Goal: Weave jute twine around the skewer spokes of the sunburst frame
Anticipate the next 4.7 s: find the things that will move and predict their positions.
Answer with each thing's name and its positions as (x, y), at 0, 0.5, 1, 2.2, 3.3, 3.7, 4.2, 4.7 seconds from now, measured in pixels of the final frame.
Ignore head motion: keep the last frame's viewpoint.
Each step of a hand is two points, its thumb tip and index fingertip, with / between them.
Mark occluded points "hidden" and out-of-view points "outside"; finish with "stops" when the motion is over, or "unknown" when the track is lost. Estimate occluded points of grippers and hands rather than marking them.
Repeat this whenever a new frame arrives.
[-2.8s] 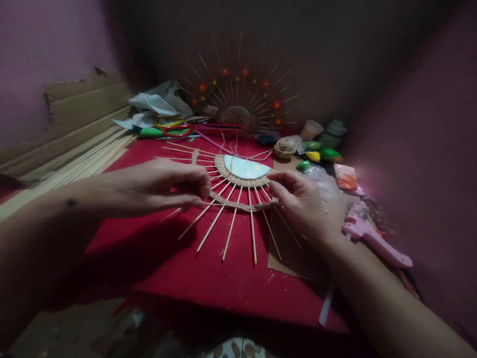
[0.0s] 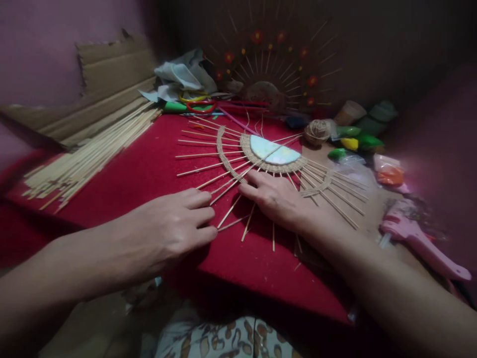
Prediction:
skewer sunburst frame with white half-disc: (270, 169) (270, 168) (270, 166) (267, 167) (266, 169) (259, 171) stops
jute twine strand: hidden (223, 181) (224, 170) (203, 183) (205, 165) (209, 168) (212, 166) (211, 164)
right hand: (247, 192)/(241, 195) (253, 189)/(243, 192) (251, 187)/(245, 187) (229, 167)/(226, 173) (230, 174)/(227, 179) (231, 188)/(229, 196) (236, 197)/(229, 197) (243, 196)/(231, 197)

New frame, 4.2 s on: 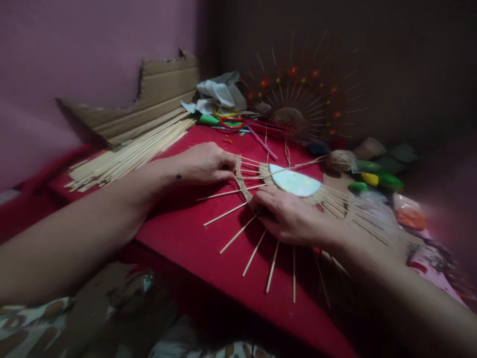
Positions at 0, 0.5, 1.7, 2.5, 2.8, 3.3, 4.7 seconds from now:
skewer sunburst frame with white half-disc: (291, 197) (289, 196) (290, 198) (294, 198) (292, 198) (281, 201) (294, 198)
jute twine strand: (240, 181) (239, 179) (233, 178) (209, 192) (214, 183) (223, 167) (231, 171)
left hand: (232, 175)/(230, 179) (233, 175)/(230, 179) (230, 174)/(227, 176) (191, 183)/(188, 187) (200, 173)/(195, 177) (215, 166)/(214, 170) (227, 168)/(221, 174)
right hand: (264, 217)/(257, 217) (270, 218)/(260, 217) (242, 187)/(237, 186) (247, 184)/(242, 183) (246, 186)/(241, 186) (230, 203)/(230, 199) (267, 208)/(255, 208)

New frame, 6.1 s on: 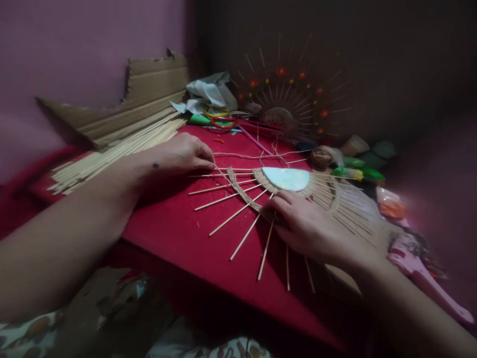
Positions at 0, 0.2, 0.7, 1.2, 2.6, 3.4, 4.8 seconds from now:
jute twine strand: (222, 174) (223, 174) (222, 173) (220, 171) (200, 190) (217, 166) (202, 175)
left hand: (216, 169)/(210, 173) (216, 169)/(210, 171) (215, 169)/(209, 173) (213, 169)/(208, 173) (184, 188)/(178, 191) (211, 159)/(208, 162) (191, 169)/(191, 172)
right hand: (281, 221)/(270, 217) (281, 221)/(266, 217) (283, 218)/(268, 211) (240, 181)/(233, 182) (235, 180)/(234, 181) (229, 191)/(225, 189) (216, 181)/(218, 179)

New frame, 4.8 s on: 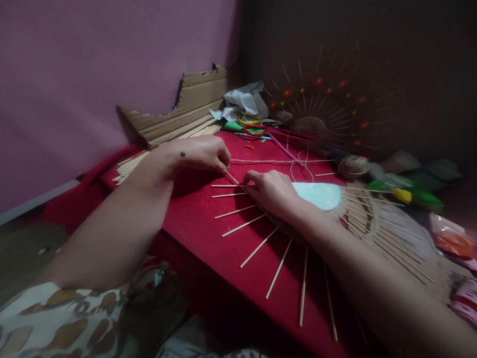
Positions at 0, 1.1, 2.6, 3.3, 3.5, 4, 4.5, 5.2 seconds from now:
jute twine strand: (233, 179) (232, 180) (254, 175) (242, 182) (242, 175) (245, 186) (237, 180) (229, 185)
left hand: (225, 172)/(223, 175) (225, 172)/(218, 173) (253, 174)/(248, 176) (232, 185)/(230, 185) (236, 179)/(233, 180) (242, 191)/(240, 196) (221, 181)/(228, 185) (216, 192)/(218, 196)
right hand: (247, 185)/(247, 184) (250, 185)/(250, 185) (249, 221)/(250, 192) (251, 209)/(248, 191) (252, 185)/(250, 184) (254, 180)/(244, 181) (257, 179)/(248, 179) (261, 176)/(251, 176)

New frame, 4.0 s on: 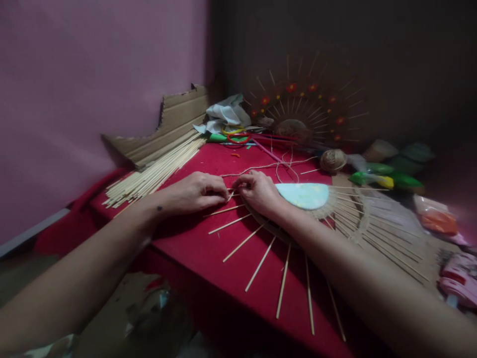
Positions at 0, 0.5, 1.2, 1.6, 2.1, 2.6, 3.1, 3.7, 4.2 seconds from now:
jute twine strand: (231, 194) (224, 188) (215, 195) (255, 164) (254, 172) (245, 172) (248, 173) (252, 168) (256, 197)
left hand: (227, 199)/(228, 204) (208, 192)/(216, 195) (202, 203)/(206, 207) (250, 200)/(252, 205) (258, 172)/(255, 174) (236, 189)/(235, 192) (240, 188)/(237, 192) (248, 190)/(240, 193) (245, 189)/(243, 190)
right hand: (241, 187)/(232, 189) (244, 185)/(235, 186) (246, 181)/(238, 183) (247, 185)/(240, 186) (245, 192)/(243, 193) (248, 174)/(249, 190) (250, 172)/(260, 192) (257, 166)/(265, 185) (256, 205)/(260, 221)

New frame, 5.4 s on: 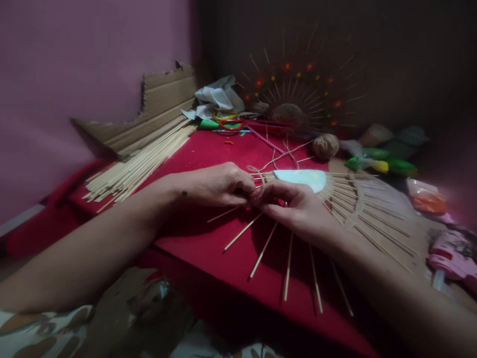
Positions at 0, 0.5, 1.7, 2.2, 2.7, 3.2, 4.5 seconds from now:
jute twine strand: (255, 174) (237, 190) (237, 225) (227, 225) (229, 230) (290, 206) (302, 189)
left hand: (249, 204)/(251, 211) (233, 209)/(231, 217) (218, 242)/(228, 237) (210, 241)/(221, 237) (206, 249)/(225, 242) (280, 226)/(281, 228) (247, 172)/(243, 174)
right hand: (261, 205)/(257, 205) (248, 198)/(246, 203) (254, 193)/(248, 195) (253, 194)/(249, 196) (255, 192)/(250, 195) (254, 197)/(250, 186) (281, 204)/(279, 212)

